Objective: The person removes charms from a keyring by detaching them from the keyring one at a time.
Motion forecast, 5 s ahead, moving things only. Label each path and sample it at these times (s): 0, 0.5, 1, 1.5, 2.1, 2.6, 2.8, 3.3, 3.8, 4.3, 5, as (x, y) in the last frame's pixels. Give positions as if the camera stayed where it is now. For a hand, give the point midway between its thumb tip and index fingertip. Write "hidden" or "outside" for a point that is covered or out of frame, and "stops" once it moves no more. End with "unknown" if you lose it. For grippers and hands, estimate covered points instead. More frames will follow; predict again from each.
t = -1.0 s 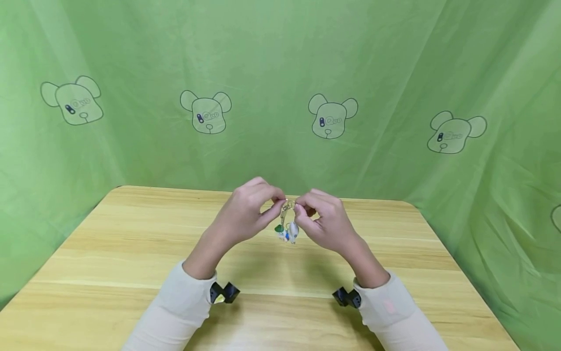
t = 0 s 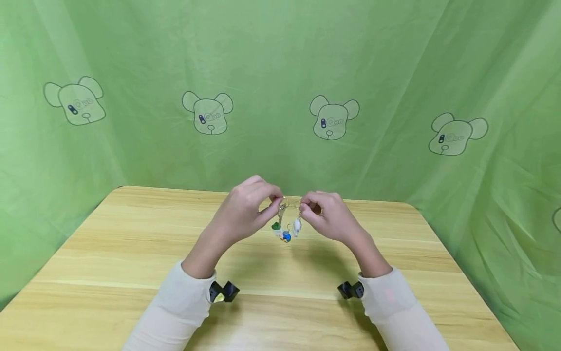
white figure charm: (297, 226) (299, 237) (296, 238) (303, 235) stops
right hand: (317, 210) (314, 220) (320, 223) (327, 218) (328, 220) (331, 219) (329, 215) (321, 203) (310, 203) (303, 208) (302, 206)

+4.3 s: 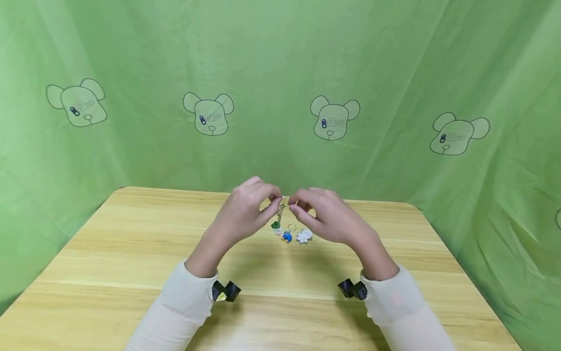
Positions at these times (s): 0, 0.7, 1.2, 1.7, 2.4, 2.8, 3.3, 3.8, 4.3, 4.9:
keyring with key and green charm: (280, 212) (281, 211) (288, 212) (292, 215) (291, 216) (286, 217) (281, 213) stops

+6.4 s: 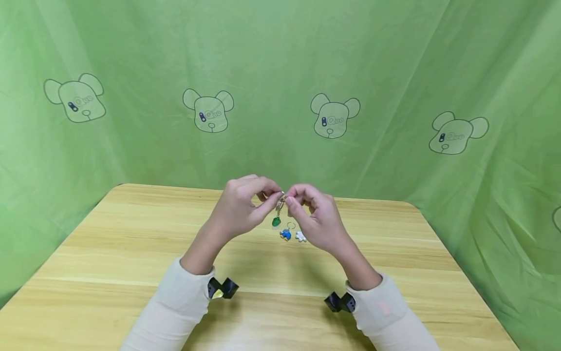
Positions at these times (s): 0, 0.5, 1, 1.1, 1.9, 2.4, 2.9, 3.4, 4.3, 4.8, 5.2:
keyring with key and green charm: (279, 208) (279, 207) (278, 208) (278, 208) (278, 205) (281, 201) (283, 200) (286, 203) (287, 207) (292, 202) (291, 201)
right hand: (301, 201) (296, 204) (292, 208) (292, 208) (294, 202) (300, 199) (304, 197) (307, 199) (309, 200) stops

